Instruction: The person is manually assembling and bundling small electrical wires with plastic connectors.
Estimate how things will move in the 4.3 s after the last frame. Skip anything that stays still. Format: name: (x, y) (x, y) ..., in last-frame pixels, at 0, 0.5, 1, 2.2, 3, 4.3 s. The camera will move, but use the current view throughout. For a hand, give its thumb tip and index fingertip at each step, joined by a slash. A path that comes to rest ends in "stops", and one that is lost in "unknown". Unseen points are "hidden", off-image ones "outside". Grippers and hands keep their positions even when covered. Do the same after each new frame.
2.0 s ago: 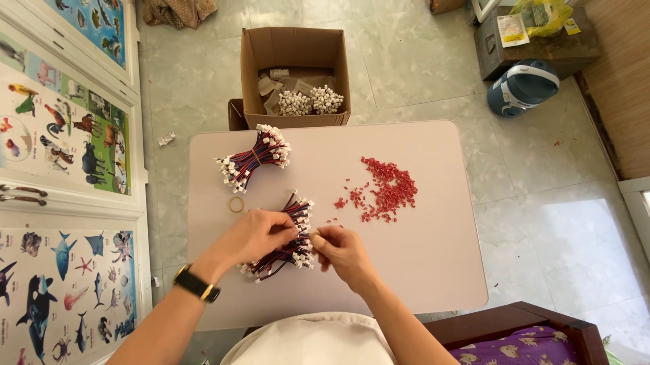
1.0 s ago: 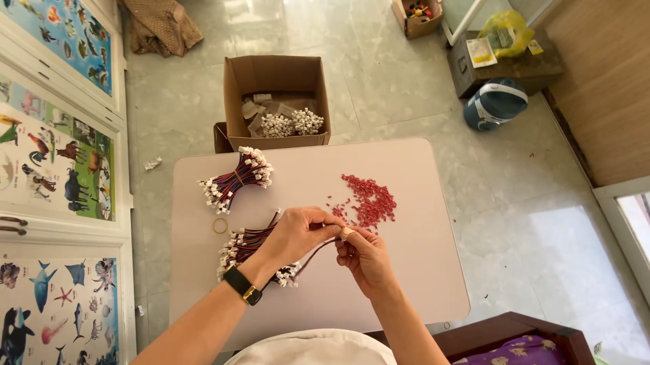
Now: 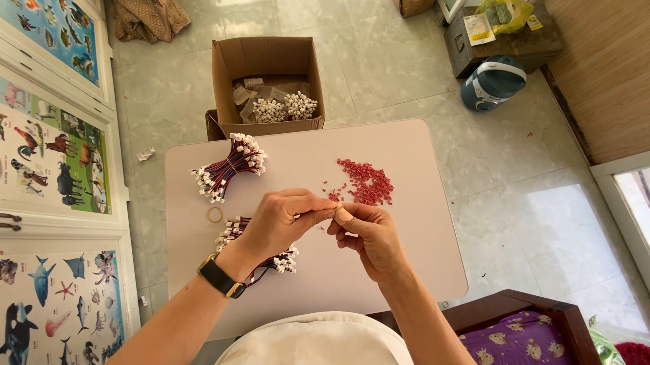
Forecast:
small bunch of red and blue wires with white connectors: (305, 214) (305, 211) (268, 219) (323, 177) (319, 202) (311, 205)
red and blue wire with white connectors: hidden hidden (281, 254) (334, 207) (341, 210) (339, 211)
left hand: (330, 213)/(333, 205) (313, 210)/(314, 206) (273, 223)/(271, 218) (327, 180)/(324, 176) (336, 210)/(337, 202) (326, 213)/(336, 202)
right hand: (340, 211)/(332, 215) (320, 210)/(314, 215) (294, 257)/(291, 245) (347, 213)/(343, 209) (346, 207)/(354, 188) (345, 206)/(345, 196)

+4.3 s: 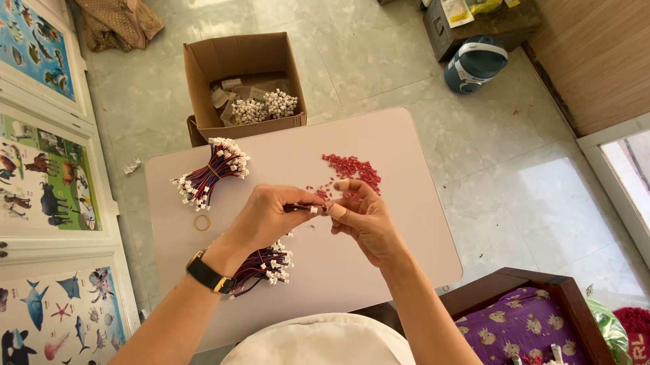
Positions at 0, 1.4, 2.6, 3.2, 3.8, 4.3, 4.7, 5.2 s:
small bunch of red and blue wires with white connectors: (299, 208) (249, 223) (297, 206) (295, 202) (289, 201) (297, 222) (308, 209) (279, 219)
red and blue wire with white connectors: hidden hidden hidden hidden hidden (327, 238) (328, 221) (309, 219)
left hand: (314, 214)/(323, 202) (262, 231)/(253, 230) (305, 212)/(300, 206) (315, 203)/(319, 195) (309, 209)/(313, 205) (297, 225)/(292, 223) (321, 213)/(317, 215) (298, 221)/(302, 209)
right hand: (333, 205)/(333, 195) (319, 212)/(312, 213) (332, 200)/(327, 203) (328, 199)/(321, 205) (325, 207)/(327, 193) (341, 222)/(334, 226) (331, 212)/(325, 216) (316, 209)/(313, 203)

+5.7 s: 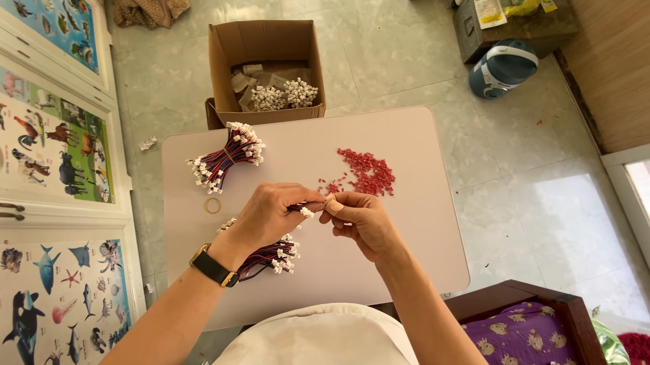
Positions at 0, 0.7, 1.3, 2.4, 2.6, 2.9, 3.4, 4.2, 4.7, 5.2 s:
small bunch of red and blue wires with white connectors: (298, 209) (272, 188) (314, 209) (332, 206) (331, 209) (321, 207) (322, 211) (341, 219) (337, 201) (334, 183)
red and blue wire with white connectors: hidden hidden (330, 219) (353, 216) (352, 215) (351, 216) (351, 216) hidden hidden hidden
red and blue wire with white connectors: hidden hidden (345, 170) (345, 170) (345, 170) (345, 170) (345, 170) (342, 171) (347, 157) (347, 185)
left hand: (312, 210)/(322, 198) (281, 193)/(280, 194) (315, 213)/(313, 209) (351, 210)/(348, 205) (347, 206)/(348, 199) (340, 210)/(344, 202) (332, 213)/(347, 203) (339, 222)/(336, 214) (340, 214)/(338, 206) (341, 188)/(345, 175)
right hand: (329, 201)/(324, 207) (304, 207)/(304, 207) (349, 208)/(346, 208) (356, 208)/(349, 212) (356, 207)/(349, 211) (357, 207)/(354, 199) (351, 207)/(345, 212) (366, 177)/(367, 174) (364, 175)/(365, 176) (357, 182)/(348, 182)

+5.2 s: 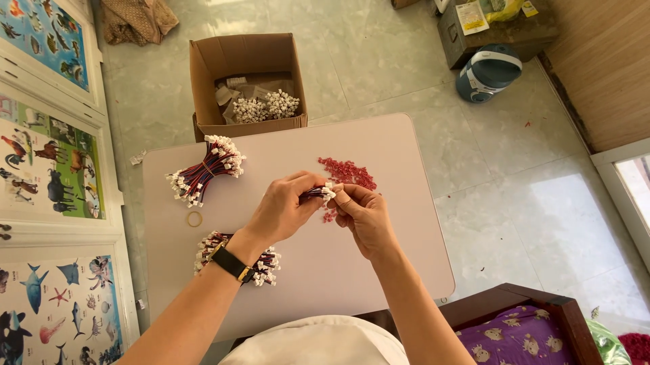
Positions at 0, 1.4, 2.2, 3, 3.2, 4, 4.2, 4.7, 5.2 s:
small bunch of red and blue wires with white connectors: (316, 193) (257, 187) (310, 203) (311, 204) (311, 199) (314, 206) (313, 208) (317, 206) (313, 192)
red and blue wire with white connectors: hidden hidden (302, 250) (336, 218) (338, 216) (339, 219) (339, 218) (342, 216) (334, 214)
left hand: (323, 198)/(327, 184) (267, 194)/(269, 194) (308, 210)/(307, 205) (331, 211)/(333, 208) (328, 209)/(333, 206) (327, 213)/(329, 204) (325, 215)/(332, 203) (324, 213)/(333, 200) (331, 208)/(332, 205)
right hand: (340, 190)/(332, 190) (292, 226)/(290, 226) (324, 238)/(323, 247) (341, 207)/(337, 212) (344, 204)/(343, 205) (342, 210)/(336, 214) (340, 209)/(332, 211) (345, 205)/(338, 209) (339, 207)/(332, 210)

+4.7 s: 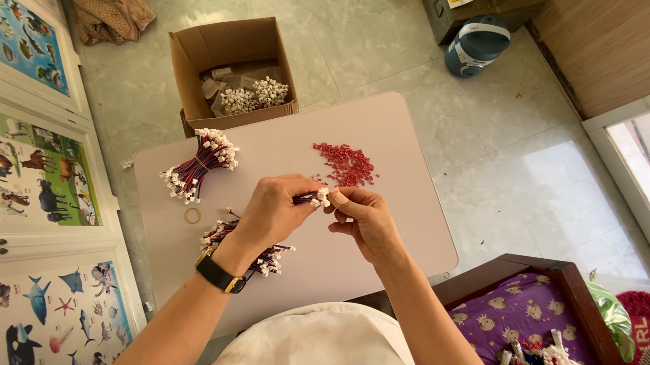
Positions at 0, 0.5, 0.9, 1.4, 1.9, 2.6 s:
small bunch of red and blue wires with white connectors: (308, 197) (302, 183) (269, 176) (308, 192) (294, 190) (304, 204)
red and blue wire with white connectors: hidden hidden (270, 247) (282, 245) (313, 229) (325, 208)
left hand: (315, 203)/(324, 189) (322, 197)/(323, 194) (282, 181)/(283, 181) (304, 198)/(303, 192) (311, 202)/(314, 199) (314, 208)/(318, 196)
right hand: (337, 193)/(330, 197) (331, 195)/(323, 199) (289, 244)/(290, 236) (298, 247)/(297, 246) (341, 214)/(336, 218) (334, 204)/(338, 191)

